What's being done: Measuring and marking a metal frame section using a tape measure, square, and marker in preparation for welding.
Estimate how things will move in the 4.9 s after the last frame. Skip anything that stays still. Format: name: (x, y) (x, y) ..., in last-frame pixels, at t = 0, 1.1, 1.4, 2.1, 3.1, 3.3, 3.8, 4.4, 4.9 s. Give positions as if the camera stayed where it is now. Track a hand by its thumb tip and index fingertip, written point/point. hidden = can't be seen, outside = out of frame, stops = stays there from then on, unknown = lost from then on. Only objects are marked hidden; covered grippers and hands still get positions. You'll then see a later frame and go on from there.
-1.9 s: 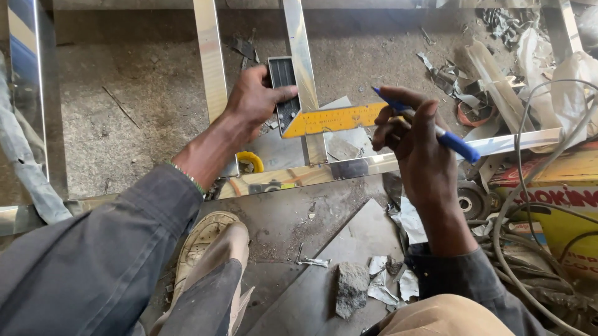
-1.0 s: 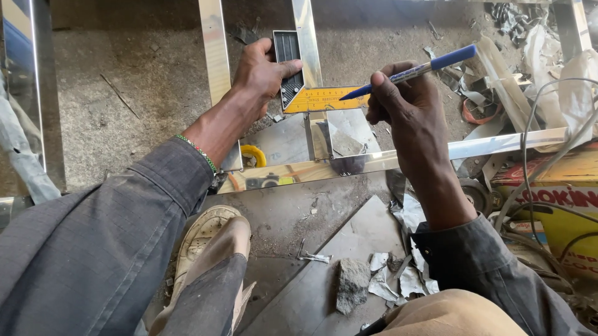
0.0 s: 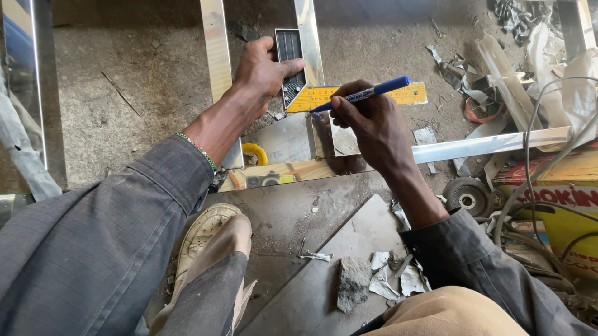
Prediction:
yellow try square with black handle: (318, 98) (318, 98) (316, 89) (311, 41) (302, 10) (285, 6) (302, 16) (302, 23) (302, 23)
blue marker pen: (361, 95) (376, 98) (377, 76) outside outside outside outside outside outside
left hand: (303, 64)/(291, 59) (303, 64)/(289, 59) (299, 54)/(290, 46) (294, 2)/outside (296, 71)/(304, 57) (296, 56)/(265, 33) (295, 58)/(296, 58) (296, 59)/(296, 67) (295, 60)/(297, 63)
right hand: (332, 100)/(333, 103) (348, 98)/(348, 104) (346, 74)/(344, 82) outside outside outside outside outside outside

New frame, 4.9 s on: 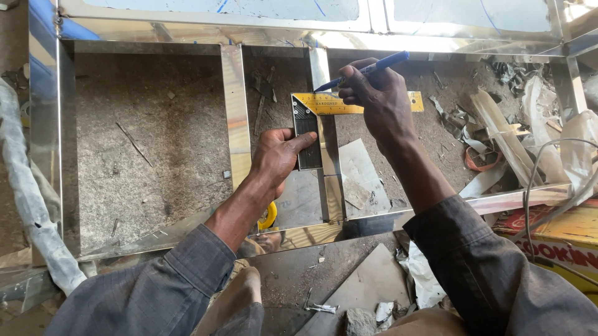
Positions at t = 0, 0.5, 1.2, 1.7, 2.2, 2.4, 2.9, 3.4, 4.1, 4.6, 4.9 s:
yellow try square with black handle: (323, 104) (323, 104) (322, 104) (323, 105) (308, 105) (243, 98) (230, 106) (227, 105) (228, 105) (229, 126) (224, 149)
blue marker pen: (363, 72) (361, 71) (357, 76) (363, 73) (395, 55) (383, 55) (268, 30) (248, 57) (250, 62) (285, 53) (314, 66)
left hand: (316, 136)/(316, 139) (315, 135)/(316, 138) (315, 136)/(314, 140) (315, 136)/(315, 140) (299, 137)/(300, 142) (225, 133)/(195, 123) (219, 136)/(220, 136) (216, 136)/(219, 136) (216, 137)/(219, 134) (216, 158)/(219, 155) (152, 149)/(164, 134)
right hand: (343, 70)/(341, 75) (343, 69)/(339, 74) (340, 71)/(335, 78) (346, 67)/(342, 77) (375, 44)/(368, 59) (360, 47)/(356, 56) (244, 33)/(251, 42) (221, 59)/(234, 74) (227, 66)/(233, 69) (260, 58)/(266, 66) (284, 70)/(284, 77)

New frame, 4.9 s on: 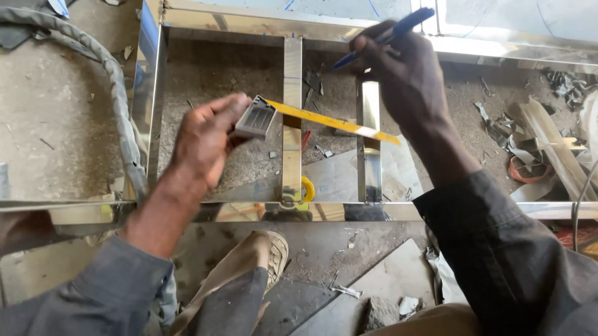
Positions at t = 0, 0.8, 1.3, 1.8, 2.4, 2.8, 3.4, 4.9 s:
yellow try square with black handle: (292, 112) (289, 154) (300, 157) (293, 154) (294, 146) stops
blue marker pen: (383, 38) (360, 82) (340, 111) (331, 126) (326, 132) (318, 136) (320, 138) (317, 142)
left hand: (242, 101)/(244, 97) (261, 101)/(265, 109) (283, 110)/(282, 116) (272, 110)/(252, 98) (274, 101)/(254, 91) (273, 99)/(253, 90) (274, 100)/(254, 91) (273, 100)/(257, 93)
right hand: (358, 39)/(355, 48) (336, 88)/(335, 87) (318, 128)/(324, 117) (311, 138)/(316, 132) (310, 133)/(317, 133) (301, 138)/(306, 139) (301, 139)/(308, 141) (298, 148)/(303, 145)

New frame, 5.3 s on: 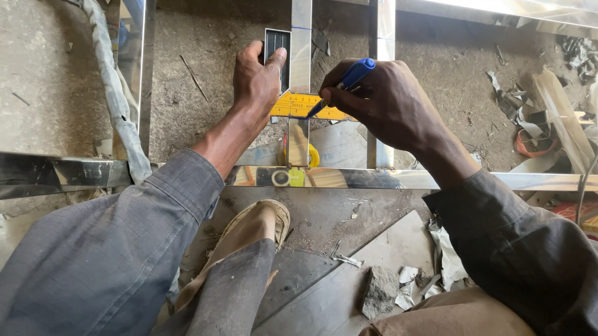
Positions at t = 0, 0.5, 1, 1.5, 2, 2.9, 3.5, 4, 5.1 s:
yellow try square with black handle: (300, 105) (300, 105) (302, 100) (294, 133) (282, 128) (297, 130) stops
blue marker pen: (340, 89) (333, 92) (387, 41) outside outside outside outside outside (225, 41)
left hand: (280, 51)/(256, 43) (279, 48)/(266, 43) (264, 46)/(268, 54) (263, 94)/(275, 83) (281, 84)/(295, 88) (281, 62)/(289, 95) (275, 56)/(275, 86) (267, 57)/(272, 82) (268, 75)/(275, 76)
right hand: (319, 93)/(323, 91) (319, 99)/(315, 93) (379, 35)/(370, 43) outside outside outside outside outside (213, 57)/(228, 53)

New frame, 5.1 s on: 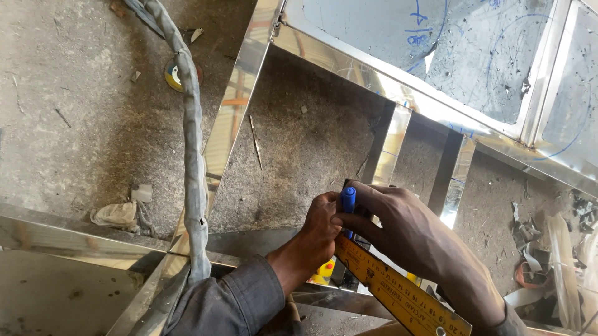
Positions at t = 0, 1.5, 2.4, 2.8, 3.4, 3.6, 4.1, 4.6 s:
yellow try square with black handle: (364, 266) (363, 265) (363, 265) (364, 265) (373, 222) (379, 201) (382, 174) (389, 163)
blue marker pen: (349, 205) (345, 211) (336, 212) (343, 212) (466, 147) (480, 140) (473, 101) (473, 96)
left hand: (351, 200)/(354, 197) (356, 187)/(354, 199) (350, 185)/(345, 205) (354, 199)/(353, 196) (368, 146)/(359, 175) (374, 124)/(355, 155) (388, 123)/(382, 115) (378, 106)/(374, 109)
right hand: (333, 222)/(345, 214) (334, 224)/(326, 209) (326, 230)/(339, 229) (335, 226)/(326, 212) (471, 138)/(437, 144) (493, 130)/(452, 139) (504, 80)/(456, 97) (497, 71)/(460, 87)

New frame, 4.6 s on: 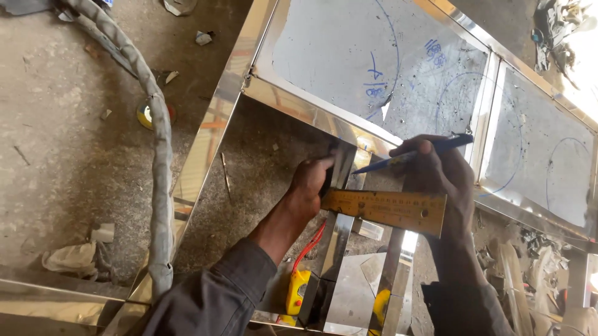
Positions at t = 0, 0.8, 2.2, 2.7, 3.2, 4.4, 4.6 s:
yellow try square with black handle: (350, 203) (367, 178) (356, 204) stops
blue marker pen: (411, 156) (465, 174) (343, 127) (342, 141) (335, 148) (332, 146) (328, 148)
left hand: (339, 152)/(337, 151) (309, 211)/(306, 193) (324, 213)/(320, 209) (321, 213)/(320, 207) stops
right hand: (427, 138)/(402, 145) (491, 158)/(449, 172) (337, 123)/(339, 136) (334, 142)/(335, 145) (328, 155)/(325, 153) (321, 150)/(324, 160) (320, 156)/(320, 161)

